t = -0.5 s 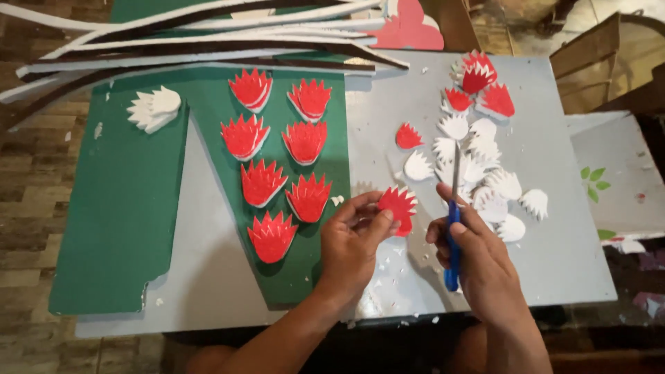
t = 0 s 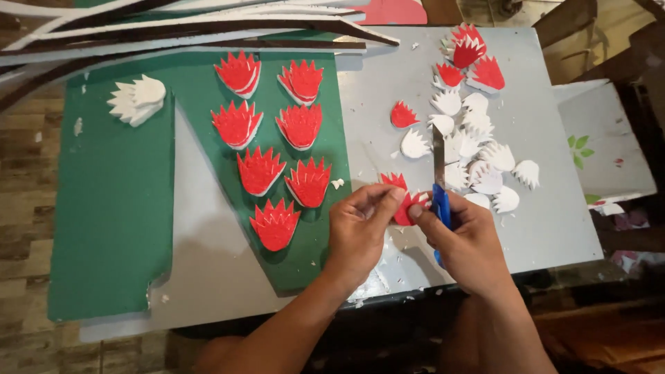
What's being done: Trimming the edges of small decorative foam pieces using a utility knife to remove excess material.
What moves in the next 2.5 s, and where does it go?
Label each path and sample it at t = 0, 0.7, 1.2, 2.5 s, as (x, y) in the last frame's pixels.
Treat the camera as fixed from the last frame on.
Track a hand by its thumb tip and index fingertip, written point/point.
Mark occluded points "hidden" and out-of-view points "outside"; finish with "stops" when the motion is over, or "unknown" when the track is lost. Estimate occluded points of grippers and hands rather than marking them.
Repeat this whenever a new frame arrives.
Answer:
blue utility knife: (441, 203) (425, 261) (412, 266) (422, 273)
small red spiky foam flower piece: (409, 208) (402, 198) (399, 196) (397, 199)
left hand: (399, 192)/(400, 187) (397, 201)/(390, 186) (399, 207)/(385, 194) (399, 203)/(388, 193)
right hand: (414, 212)/(415, 212) (425, 278)/(425, 227) (420, 273)/(413, 227) (427, 276)/(414, 231)

